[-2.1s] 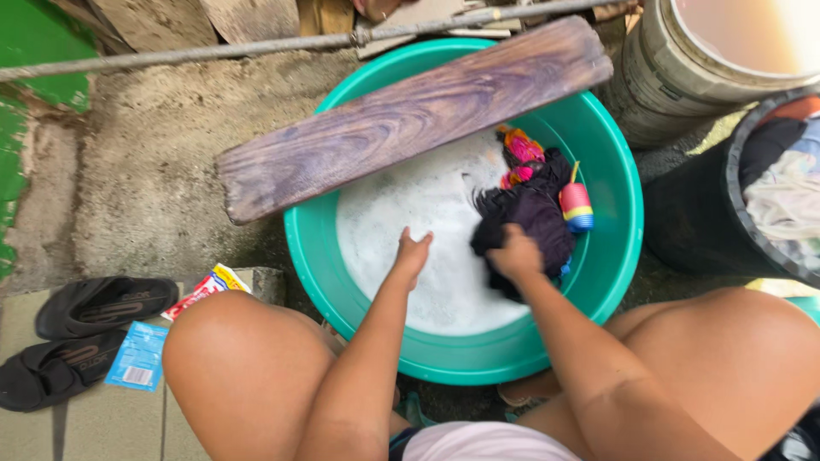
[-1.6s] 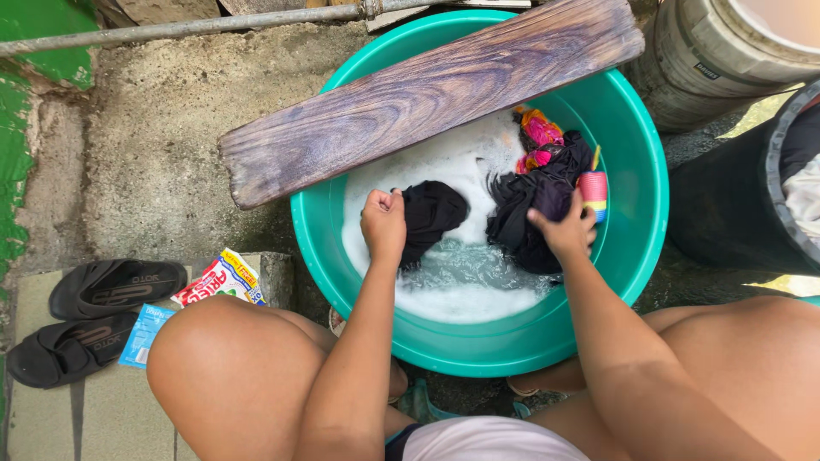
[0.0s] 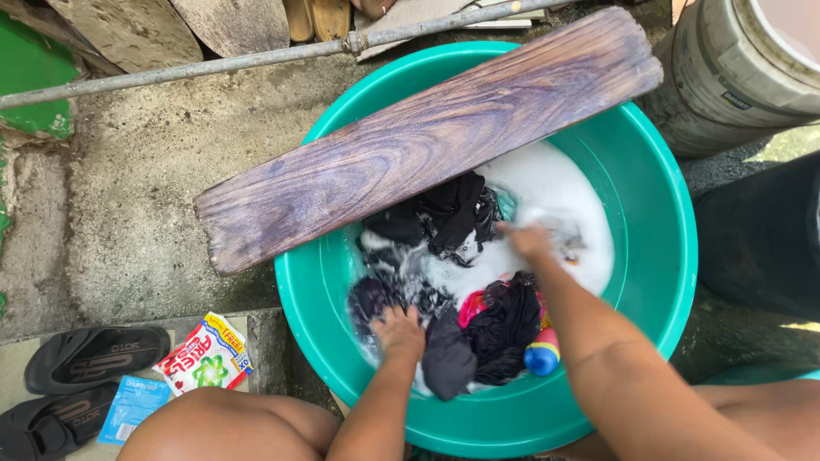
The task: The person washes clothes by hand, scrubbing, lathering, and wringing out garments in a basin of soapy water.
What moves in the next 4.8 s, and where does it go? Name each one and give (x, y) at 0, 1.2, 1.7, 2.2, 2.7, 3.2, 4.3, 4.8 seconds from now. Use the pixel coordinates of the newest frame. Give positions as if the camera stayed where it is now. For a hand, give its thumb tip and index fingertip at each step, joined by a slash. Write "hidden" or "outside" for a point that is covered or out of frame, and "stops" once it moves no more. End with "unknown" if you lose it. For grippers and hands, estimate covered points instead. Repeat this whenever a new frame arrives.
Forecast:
small black garment: (436, 215) (432, 295) (455, 297) (518, 259) (505, 258) (472, 264) (475, 295) (472, 252)
left hand: (424, 325)/(410, 311) (414, 308)/(427, 266) (468, 273)/(482, 278) (440, 310)/(454, 291) (484, 337)/(513, 343) (282, 304)/(429, 288) (463, 281)/(484, 297) (454, 312)/(480, 267)
right hand: (500, 231)/(527, 227) (455, 399)/(479, 386) (463, 308)/(470, 317) (655, 281)/(661, 342) (468, 281)/(444, 269) (600, 265)/(573, 266) (490, 294)/(501, 309) (543, 264)/(522, 247)

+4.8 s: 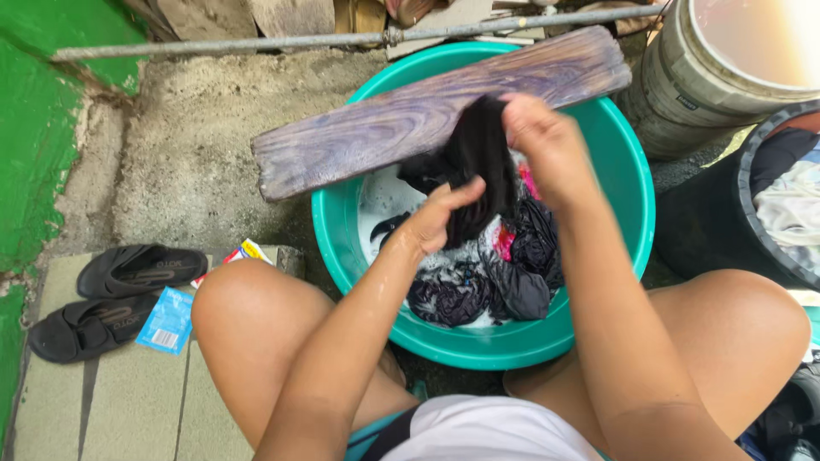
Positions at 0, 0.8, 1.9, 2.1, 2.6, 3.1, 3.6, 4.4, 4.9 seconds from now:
small black garment: (471, 169) (442, 217) (466, 214) stops
dark navy garment: hidden hidden (717, 368) (717, 368) (748, 353) outside outside (710, 148) (419, 167)
left hand: (459, 161)/(478, 149) (465, 174)/(480, 186) outside outside outside/(810, 295) outside outside (646, 149)/(627, 157) (408, 187)/(380, 180)
right hand: (518, 118)/(506, 114) (439, 197)/(453, 201) outside (760, 333)/(764, 341) (698, 332)/(691, 346) outside outside (772, 117)/(768, 100) (463, 174)/(467, 125)

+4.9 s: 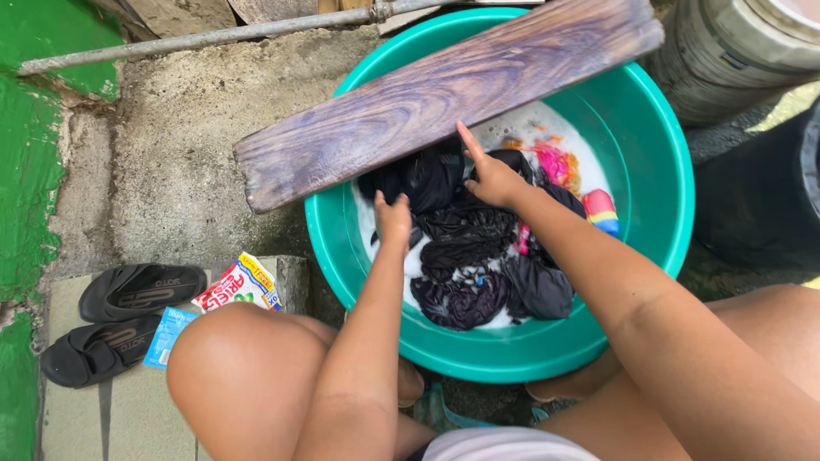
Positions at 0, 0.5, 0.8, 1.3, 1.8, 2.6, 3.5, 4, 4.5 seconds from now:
wooden plank: (451, 99) (451, 99) (451, 99) (451, 99) (451, 99) (451, 99) (451, 99) (451, 99) (457, 130)
small black garment: (464, 237) (443, 236) (468, 247) (476, 322) (454, 262) (394, 254) (476, 220) (452, 219) (446, 239)
left hand: (406, 196)/(376, 188) (430, 298)/(427, 278) (435, 294)/(436, 276) (461, 293)/(465, 209) (448, 205)/(472, 221) (391, 199)/(424, 177) (431, 258)/(444, 253) (409, 246)/(404, 261) (416, 262)/(414, 248)
right hand: (467, 181)/(468, 125) (448, 278)/(438, 260) (456, 238)/(464, 229) (495, 244)/(501, 229) (460, 187)/(471, 203) (463, 227)/(456, 204) (532, 147)/(524, 163) (458, 229)/(459, 238) (468, 141)/(458, 142)

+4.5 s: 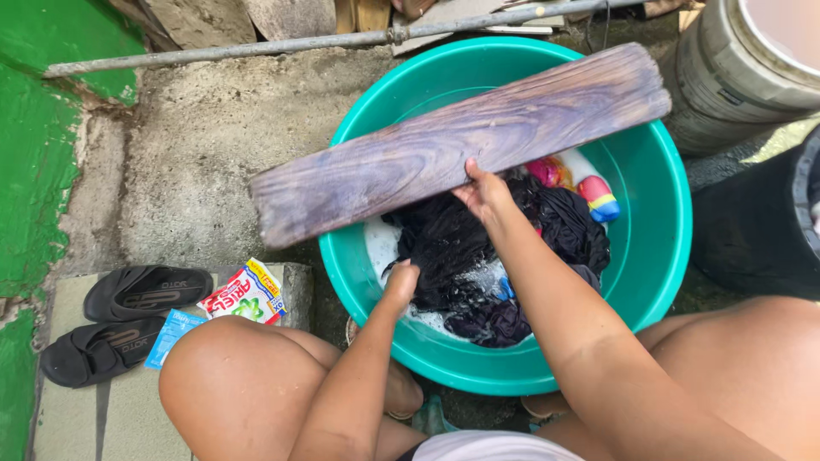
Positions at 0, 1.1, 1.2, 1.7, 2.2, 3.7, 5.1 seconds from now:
wooden plank: (461, 145) (442, 191) stops
small black garment: (446, 250) (455, 266) (474, 271) (509, 287) (465, 284) (501, 263) (457, 289)
left hand: (416, 271)/(414, 258) (459, 235)/(470, 245) (471, 243)/(478, 253) (478, 271)/(482, 282) (483, 256)/(495, 265) (456, 249)/(475, 251) (465, 242)/(473, 256)
right hand: (470, 156)/(460, 156) (458, 256)/(460, 260) (469, 264)/(476, 272) (521, 256)/(521, 263) (459, 253)/(457, 266) (576, 224)/(548, 225) (443, 260)/(445, 266)

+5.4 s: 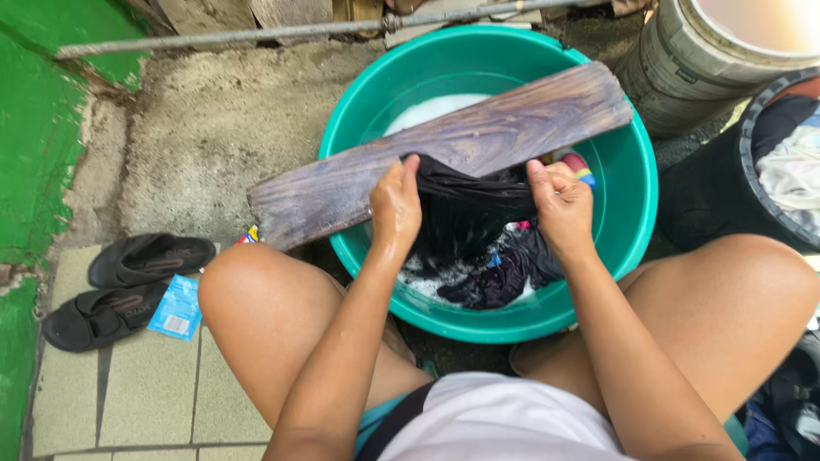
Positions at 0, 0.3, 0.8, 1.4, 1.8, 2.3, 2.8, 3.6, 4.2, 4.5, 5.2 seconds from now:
small black garment: (468, 205) (453, 204) (485, 205) (471, 216) (444, 238) (495, 207) (445, 214) (450, 243) (437, 241) (420, 224) (452, 252)
left hand: (414, 159)/(409, 180) (432, 159)/(438, 173) (535, 251)/(519, 242) (466, 191)/(481, 192) (464, 204)/(475, 205) (518, 257)/(513, 239) (417, 182)/(434, 181) (430, 235)/(412, 238) (416, 240)/(409, 242) (422, 204)/(428, 215) (473, 208)/(477, 216)
right hand: (536, 166)/(531, 192) (491, 200)/(498, 212) (486, 238)/(490, 243) (495, 208)/(494, 189) (418, 220)/(428, 230) (497, 113)/(496, 158) (456, 209)/(449, 191) (491, 221)/(503, 211) (481, 221)/(491, 219) (426, 214)/(421, 204) (450, 229)/(462, 228)

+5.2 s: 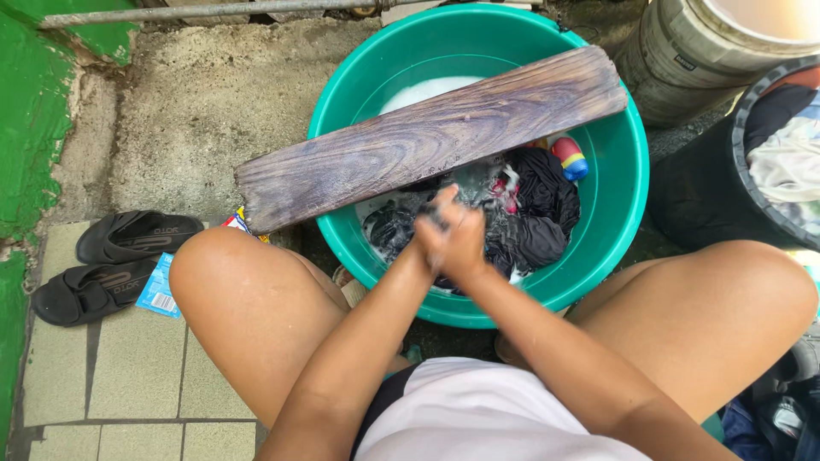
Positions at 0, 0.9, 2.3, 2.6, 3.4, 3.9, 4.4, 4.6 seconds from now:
small black garment: (441, 230) (438, 208) (431, 213) (444, 209) (459, 195) (421, 190) (474, 167) (439, 162)
left hand: (462, 187)/(467, 195) (439, 164)/(451, 171) (448, 177)/(456, 182) (460, 189)/(456, 189) (449, 160)/(455, 187) (444, 158)/(444, 180) (478, 200)/(472, 192) (482, 190)/(472, 189)
right hand: (439, 207)/(451, 207) (426, 171)/(438, 187) (435, 189)/(444, 198) (472, 147)/(457, 166) (449, 144)/(460, 151) (432, 151)/(433, 168) (456, 92)/(460, 121) (440, 120)/(435, 130)

